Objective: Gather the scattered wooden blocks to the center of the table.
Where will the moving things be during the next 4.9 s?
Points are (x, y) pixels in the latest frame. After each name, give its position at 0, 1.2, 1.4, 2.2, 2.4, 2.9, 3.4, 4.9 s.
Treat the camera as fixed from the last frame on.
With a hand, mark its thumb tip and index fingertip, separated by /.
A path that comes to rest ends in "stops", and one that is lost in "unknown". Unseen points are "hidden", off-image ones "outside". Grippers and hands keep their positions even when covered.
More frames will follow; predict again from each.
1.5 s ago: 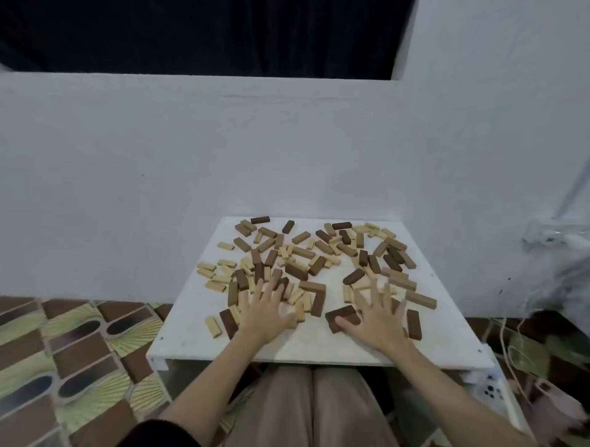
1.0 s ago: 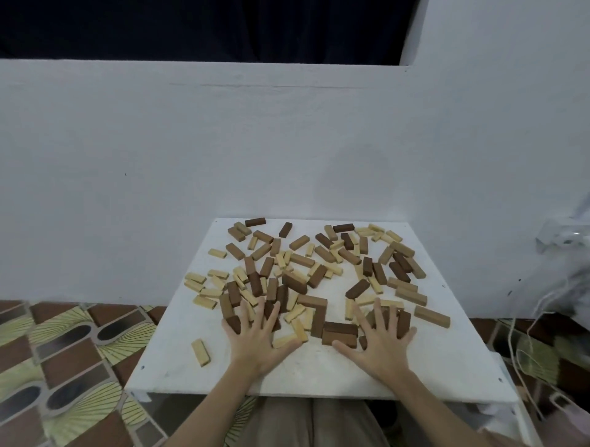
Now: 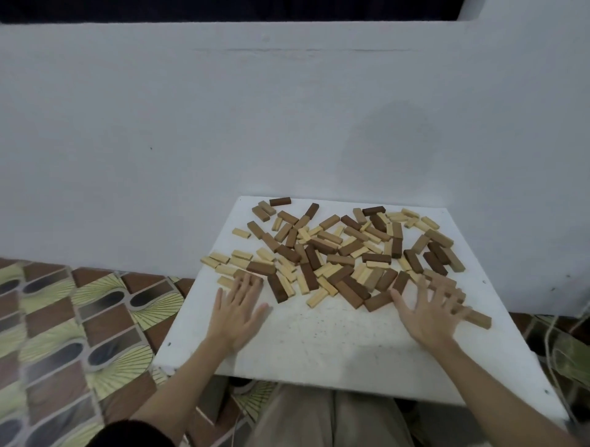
pile of wooden blocks: (336, 255) (337, 254) (339, 253) (342, 258) (339, 261) (340, 259) (337, 257) (343, 243)
dark brown wooden block: hidden (396, 273) (395, 271) (393, 261) stops
left hand: (267, 302)/(259, 275) (267, 252)/(248, 241) (284, 251)/(266, 235) (302, 224)/(289, 208) (290, 210)/(278, 199) (312, 216)/(305, 204) (332, 217)/(328, 204) (334, 285)/(326, 269)
right hand: (394, 291)/(424, 279) (400, 253)/(426, 249) (389, 252)/(412, 242) (385, 225)/(400, 218) (395, 217)/(416, 210) (373, 215)/(385, 207) (357, 207)/(366, 197) (349, 280)/(358, 281)

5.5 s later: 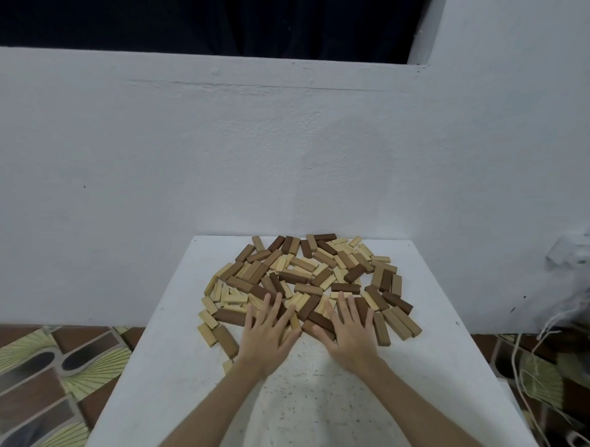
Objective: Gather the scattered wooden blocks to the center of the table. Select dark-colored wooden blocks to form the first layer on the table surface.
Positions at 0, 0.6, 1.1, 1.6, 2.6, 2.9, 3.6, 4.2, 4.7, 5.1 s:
brown wooden block: hidden (316, 335) (319, 342) (323, 351) (307, 362) (308, 365) (289, 386) (269, 385) (263, 384) (252, 383)
brown wooden block: hidden (358, 333) (350, 340) (341, 346) (319, 362) (320, 363) (304, 384) (282, 385) (275, 385) (264, 385)
dark brown wooden block: (321, 322) (323, 324) (323, 324) (323, 324) (321, 323) (330, 340) (319, 379) (296, 381) (289, 382) (279, 382)
left hand: (300, 327)/(293, 299) (276, 364)/(274, 361) (296, 375)/(281, 358) (332, 365)/(314, 338) (324, 386)/(313, 333) (324, 381)/(315, 339) (268, 402)/(271, 350) (279, 392)/(271, 347) (269, 413)/(267, 351) (259, 412)/(259, 352)
right hand: (319, 327)/(326, 292) (330, 360)/(329, 352) (321, 375)/(325, 359) (334, 350)/(335, 328) (335, 333)/(328, 308) (330, 350)/(332, 327) (310, 419)/(306, 341) (283, 418)/(290, 350) (275, 410)/(282, 359) (262, 410)/(271, 360)

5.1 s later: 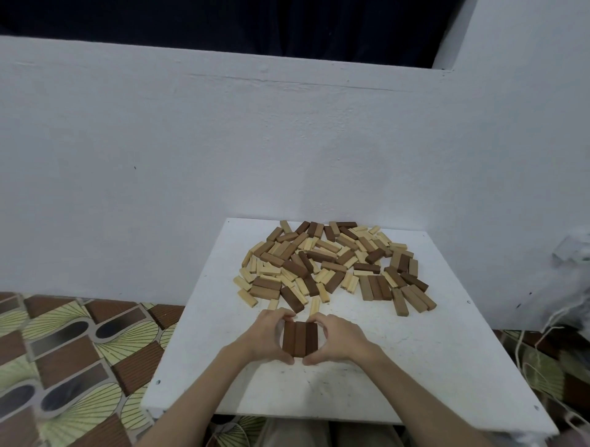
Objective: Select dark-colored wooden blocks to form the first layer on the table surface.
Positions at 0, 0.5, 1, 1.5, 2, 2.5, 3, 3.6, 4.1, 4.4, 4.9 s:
dark brown wooden block: (292, 300) (292, 300) (292, 300) (292, 300) (291, 297) (292, 298) (323, 285) (341, 298) (366, 304) (367, 305) (387, 304)
medium brown wooden block: (266, 284) (266, 284) (266, 284) (266, 284) (266, 284) (272, 286) (271, 276) (275, 279) (277, 291) (282, 286) (355, 321)
tan-brown wooden block: (265, 293) (265, 293) (265, 293) (267, 293) (270, 293) (272, 297) (274, 285) (275, 288) (277, 281) (275, 274) (348, 304)
left hand: (296, 360)/(294, 313) (302, 361)/(299, 322) (304, 366)/(300, 325) (300, 336)/(289, 298) (257, 290)/(263, 276) (269, 296)/(268, 281) (262, 284)/(265, 277) (265, 286)/(269, 280) (270, 293)/(272, 278) (275, 291)/(275, 278) (355, 325)/(347, 308)
right hand: (300, 357)/(305, 320) (301, 360)/(305, 324) (299, 362)/(305, 325) (303, 338)/(311, 304) (292, 299)/(298, 294) (292, 305)/(300, 290) (325, 290)/(321, 287) (333, 296)/(330, 294) (354, 300)/(357, 302) (352, 300)/(357, 303) (362, 317)/(377, 311)

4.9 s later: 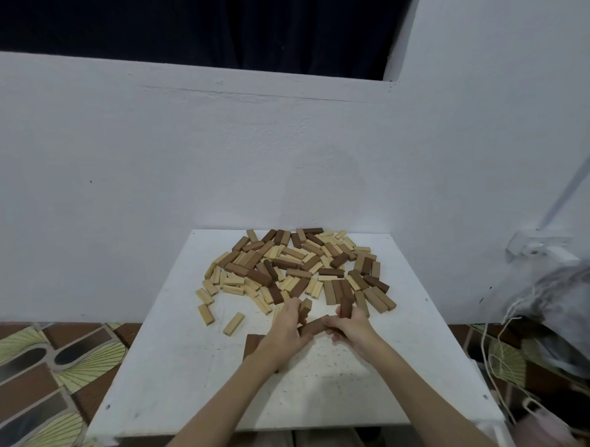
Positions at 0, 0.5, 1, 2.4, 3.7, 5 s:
dark brown wooden block: (346, 308) (366, 317) (342, 314) (320, 323) stops
medium brown wooden block: (314, 326) (335, 328) (323, 336) (320, 334) stops
tan-brown wooden block: (304, 310) (325, 350) (322, 352) (321, 346) stops
left hand: (313, 330)/(305, 314) (318, 350)/(325, 330) (318, 359)/(315, 328) (316, 355)/(307, 320) (317, 348)/(302, 323) (312, 340)/(300, 320)
right hand: (322, 322)/(335, 316) (346, 329)/(356, 325) (330, 328)/(335, 322) (339, 333)/(334, 313) (336, 340)/(336, 316) (334, 339)/(337, 319)

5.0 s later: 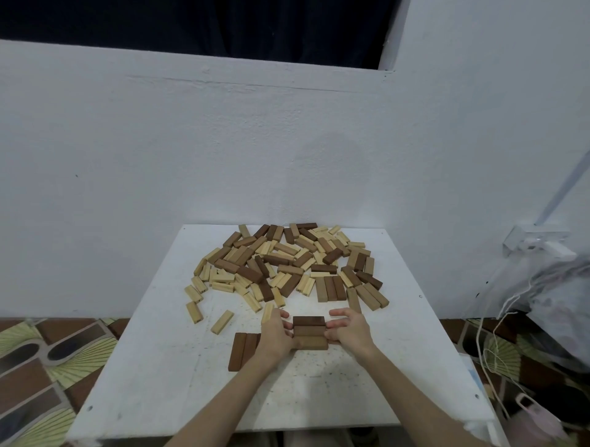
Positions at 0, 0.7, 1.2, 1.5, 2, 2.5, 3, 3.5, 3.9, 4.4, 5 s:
dark brown wooden block: (309, 321) (310, 320) (309, 315) (291, 308) (255, 326) (251, 333) stops
medium brown wooden block: (309, 331) (310, 330) (308, 325) (291, 318) (253, 337) (249, 344) stops
tan-brown wooden block: (311, 343) (312, 342) (310, 337) (293, 330) (253, 350) (249, 356) stops
left hand: (302, 339)/(290, 318) (302, 339)/(291, 318) (300, 335)/(290, 312) (283, 328)/(272, 304) (244, 353)/(232, 324) (239, 359)/(228, 330) (237, 362)/(228, 331) (241, 356)/(235, 310) (245, 376)/(247, 313) (248, 373)/(249, 315) (251, 372)/(246, 311)
right hand: (324, 337)/(328, 316) (324, 334)/(330, 318) (323, 329)/(330, 314) (306, 323)/(312, 308) (269, 339)/(277, 321) (265, 346)/(273, 328) (264, 350)/(273, 331) (277, 334)/(279, 307) (255, 379)/(253, 309) (254, 375)/(249, 309) (254, 380)/(255, 303)

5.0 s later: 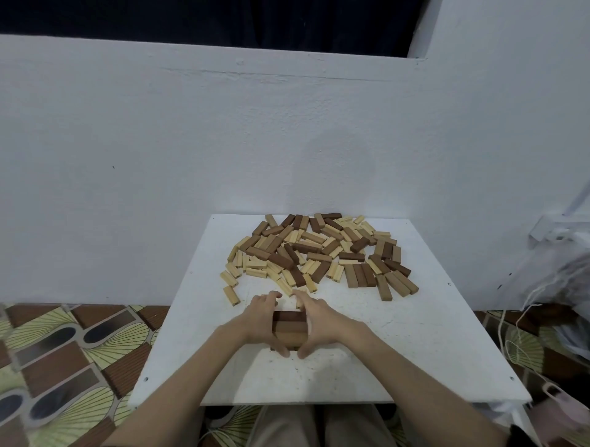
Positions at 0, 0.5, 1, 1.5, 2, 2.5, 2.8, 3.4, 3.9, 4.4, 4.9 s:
gray-brown wooden block: (351, 277) (351, 277) (351, 277) (351, 277) (351, 277) (351, 277) (351, 277) (348, 278) (341, 293) (347, 321) (342, 315)
brown wooden block: (360, 276) (360, 276) (360, 276) (360, 276) (360, 276) (360, 276) (360, 276) (359, 277) (354, 286) (352, 306) (350, 317)
dark brown wooden block: (370, 275) (370, 275) (370, 275) (370, 275) (370, 275) (370, 275) (370, 275) (368, 277) (363, 294) (363, 301) (362, 316)
left hand: (292, 351)/(282, 295) (269, 278)/(261, 307) (269, 280)/(263, 308) (270, 283)/(261, 310) (274, 286)/(261, 313) (321, 288)/(314, 285) (353, 291)/(344, 273) (360, 292)/(350, 270) (338, 302)/(342, 291) (348, 332)/(347, 290) (357, 317)/(334, 303)
right hand: (295, 358)/(291, 287) (309, 274)/(318, 296) (302, 276)/(310, 294) (302, 281)/(311, 298) (305, 284)/(313, 306) (350, 294)/(351, 295) (365, 294)/(363, 278) (357, 286)/(355, 262) (349, 305)/(349, 285) (372, 314)/(352, 291) (363, 331)/(362, 300)

